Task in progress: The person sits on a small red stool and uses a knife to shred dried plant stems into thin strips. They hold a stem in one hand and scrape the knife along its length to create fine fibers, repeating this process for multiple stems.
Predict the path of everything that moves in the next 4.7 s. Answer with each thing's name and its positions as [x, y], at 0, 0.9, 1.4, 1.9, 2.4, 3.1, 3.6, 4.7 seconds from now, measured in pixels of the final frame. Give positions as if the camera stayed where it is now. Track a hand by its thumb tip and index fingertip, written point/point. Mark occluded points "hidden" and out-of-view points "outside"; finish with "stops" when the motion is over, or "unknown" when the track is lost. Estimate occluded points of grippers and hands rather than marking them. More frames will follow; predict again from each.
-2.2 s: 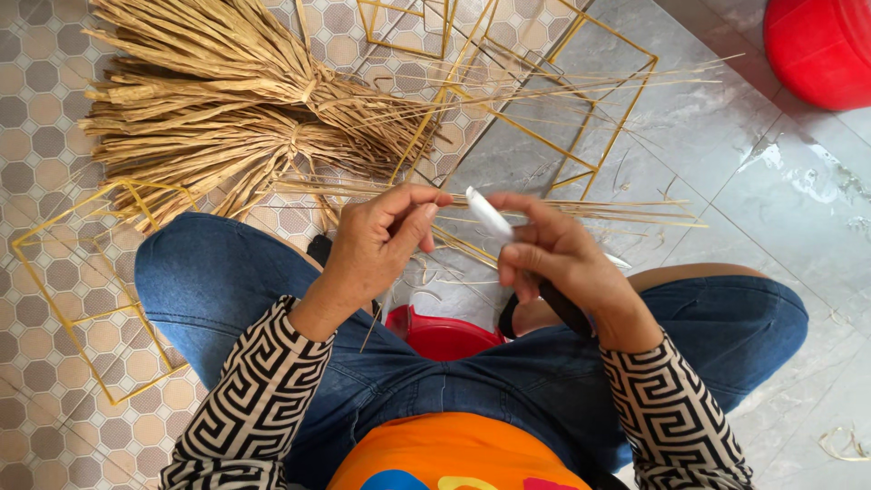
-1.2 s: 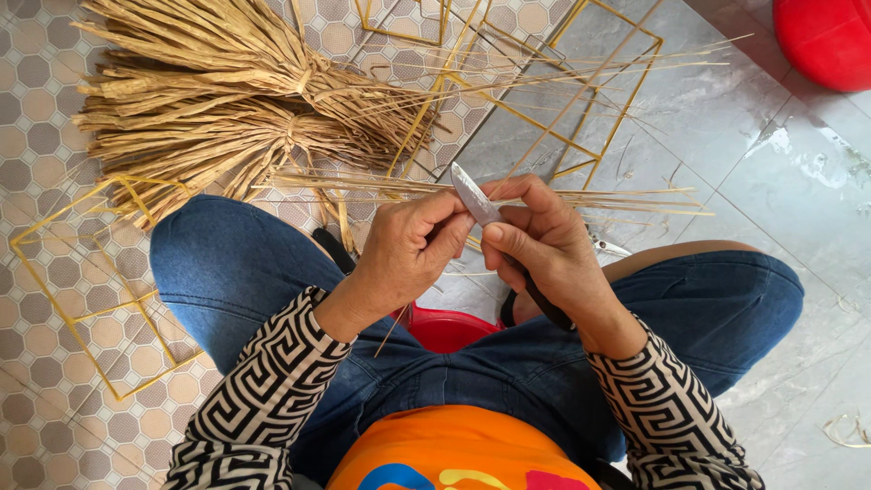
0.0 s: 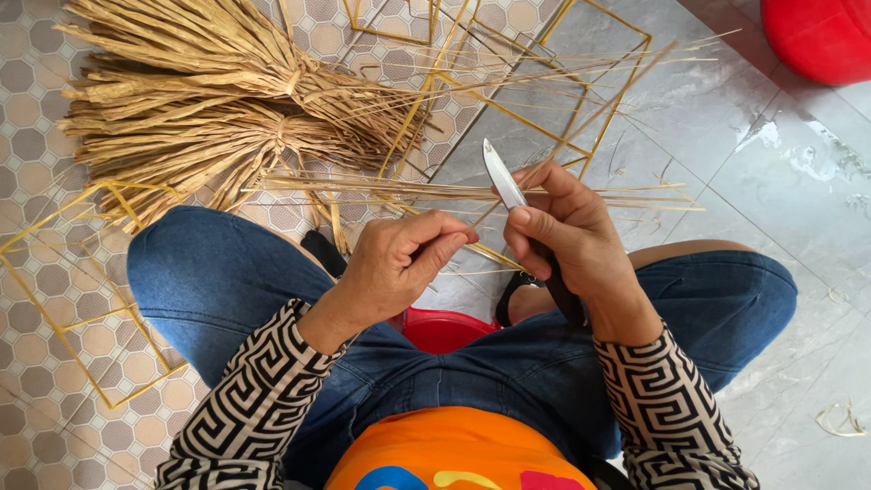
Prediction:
black-handled knife: [532, 231] [678, 191] [530, 234] [517, 239] [523, 238] [508, 252] [544, 228] [562, 223]
thin dried plant strip: [509, 195] [445, 186] [493, 193] [487, 197] [486, 208] [493, 198] [487, 216] [498, 212]
left hand: [464, 241]/[468, 234] [407, 231]/[421, 231] [451, 235]/[464, 228] [465, 213]/[478, 207] [464, 228]/[469, 224] [463, 223]/[474, 210] [459, 239]/[460, 238] [466, 241]/[469, 235]
right hand: [518, 208]/[510, 189] [706, 146]/[696, 128] [514, 205]/[500, 169] [497, 214]/[483, 182] [515, 201]/[505, 189] [487, 224]/[479, 201] [532, 196]/[527, 178] [554, 190]/[540, 186]

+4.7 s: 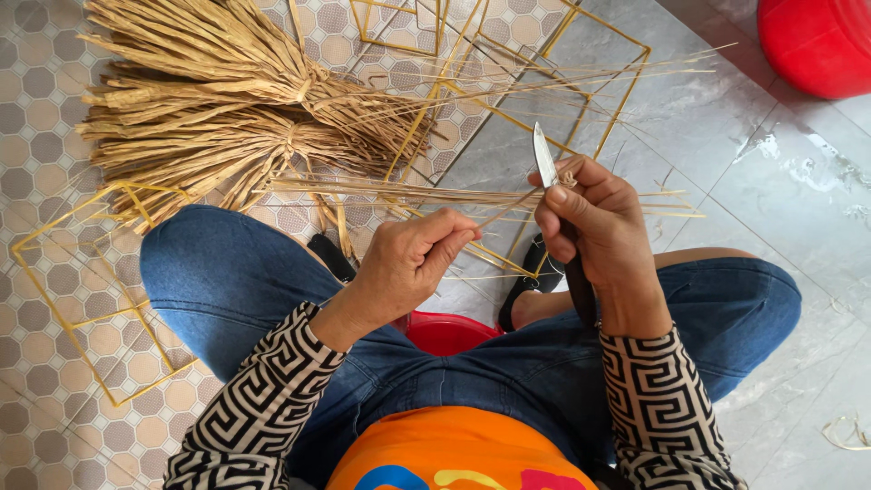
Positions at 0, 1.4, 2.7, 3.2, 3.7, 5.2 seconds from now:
black-handled knife: [563, 222] [519, 247] [586, 219] [508, 258] [550, 230] [521, 245]
thin dried plant strip: [501, 211] [485, 208] [475, 197] [494, 205] [499, 212] [478, 210]
left hand: [470, 237]/[473, 232] [464, 224]/[467, 228] [455, 215]/[464, 209] [468, 226]/[479, 213] [462, 242]/[460, 242] [454, 233]/[464, 233]
right hand: [556, 190]/[543, 186] [507, 217]/[495, 198] [588, 173]/[584, 115] [484, 230]/[468, 193] [538, 193]/[518, 184] [501, 218]/[486, 190]

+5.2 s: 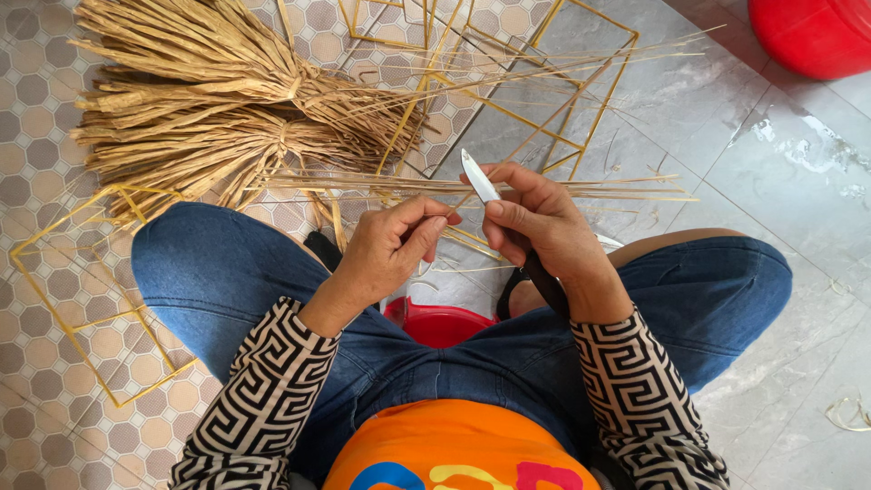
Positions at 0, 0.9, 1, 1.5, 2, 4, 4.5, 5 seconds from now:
black-handled knife: [510, 231] [504, 239] [500, 242] [536, 218] [560, 214] [491, 239] stops
thin dried plant strip: [467, 197] [468, 207] [464, 208] [474, 211] [444, 201] hidden hidden hidden
left hand: [443, 221]/[454, 221] [453, 230]/[455, 227] [454, 229]/[454, 227] [450, 239]/[445, 240] [425, 224]/[433, 222] unknown
right hand: [489, 204]/[474, 178] [486, 206]/[469, 194] [482, 210]/[466, 199] [530, 175]/[515, 170] [564, 173]/[542, 145] [469, 202]/[453, 197] stops

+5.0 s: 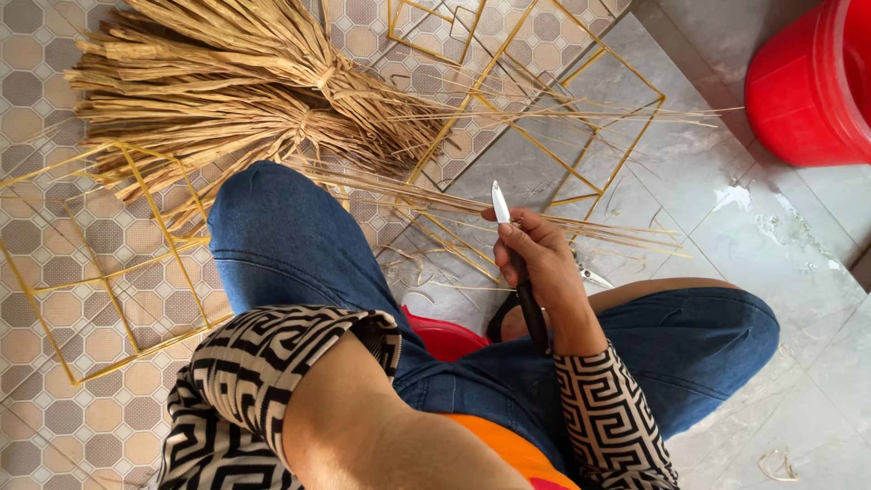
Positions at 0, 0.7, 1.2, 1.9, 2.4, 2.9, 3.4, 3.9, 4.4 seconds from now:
black-handled knife: [517, 264] [475, 281] [449, 291] [441, 299] [442, 293] [474, 280] [505, 295] [549, 313] [569, 320]
long dried plant stem: hidden hidden hidden [502, 211] [509, 192] [518, 150] [413, 142] [398, 169] [403, 181]
right hand: [504, 226]/[487, 217] [496, 236]/[479, 230] [434, 294]/[430, 271] [431, 312]/[429, 278] [431, 303]/[430, 270] [447, 267]/[445, 250] [490, 259]/[466, 251] [513, 292]/[505, 293] [523, 304]/[521, 301]

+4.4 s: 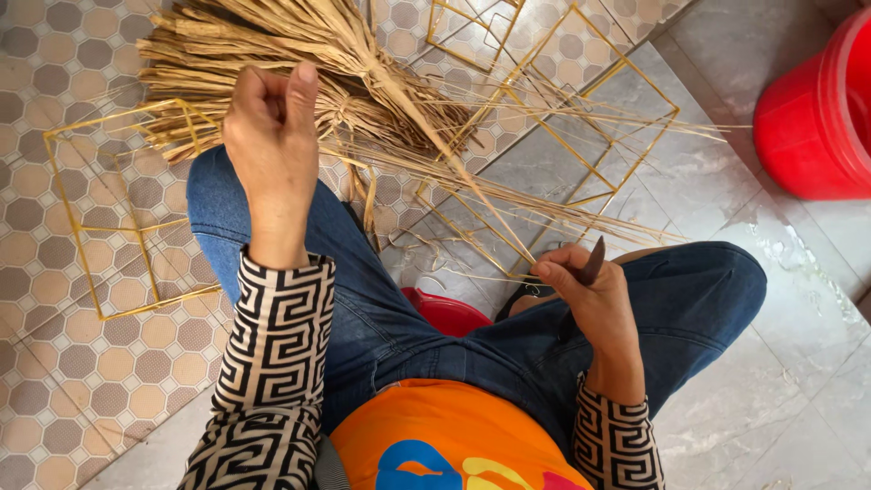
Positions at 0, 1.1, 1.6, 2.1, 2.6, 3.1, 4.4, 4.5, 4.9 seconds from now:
black-handled knife: [582, 283] [566, 279] [576, 290] [563, 288] [562, 290] [560, 287] [565, 269] [533, 270] [555, 264]
long dried plant stem: [438, 143] [481, 218] [510, 236] [507, 240] [503, 239] [503, 236] [505, 228] stops
left hand: [311, 66]/[300, 95] [493, 225]/[517, 203] [523, 250]/[559, 221] [520, 251]/[553, 219] [519, 250]/[550, 222] [517, 247]/[546, 218] [512, 239]/[532, 218] [509, 234]/[527, 214] [497, 233]/[518, 215]
right hand: [539, 266]/[538, 265] [588, 278]/[551, 248] [605, 307]/[590, 226] [588, 300]/[578, 229] [587, 294]/[572, 225] [587, 285]/[567, 216] [587, 261]/[563, 215] [560, 253]/[537, 214] [572, 250]/[552, 216]

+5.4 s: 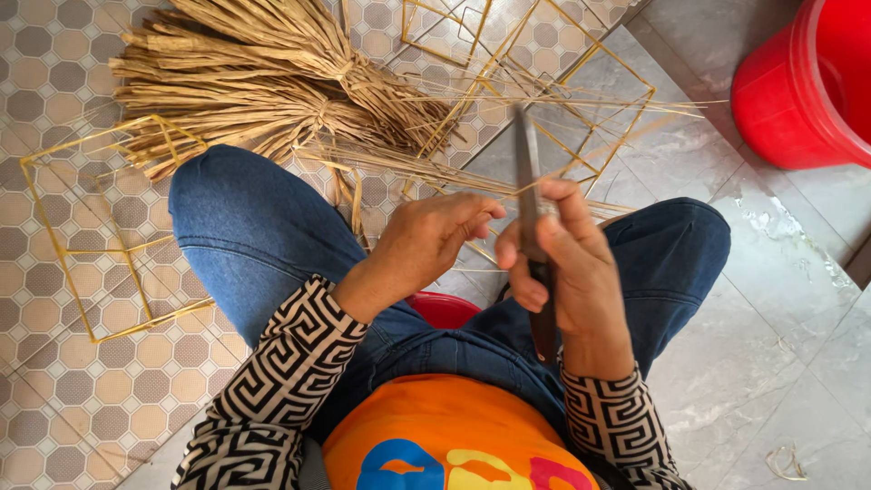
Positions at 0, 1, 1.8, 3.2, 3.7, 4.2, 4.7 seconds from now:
black-handled knife: [533, 237] [517, 238] outside [555, 192] [549, 190] stops
long dried plant stem: [504, 201] [536, 161] outside [569, 143] [570, 141] [567, 142] [551, 135]
left hand: [485, 222]/[499, 202] [483, 212]/[504, 191] [480, 206]/[493, 190] [519, 197]/[525, 203] [531, 196]/[527, 194] [523, 194]/[524, 190] [523, 190]/[523, 191]
right hand: [552, 219]/[534, 190] [532, 211]/[507, 194] outside [548, 194]/[548, 142] [550, 195]/[545, 158] [544, 195]/[538, 163] [543, 193]/[532, 153]

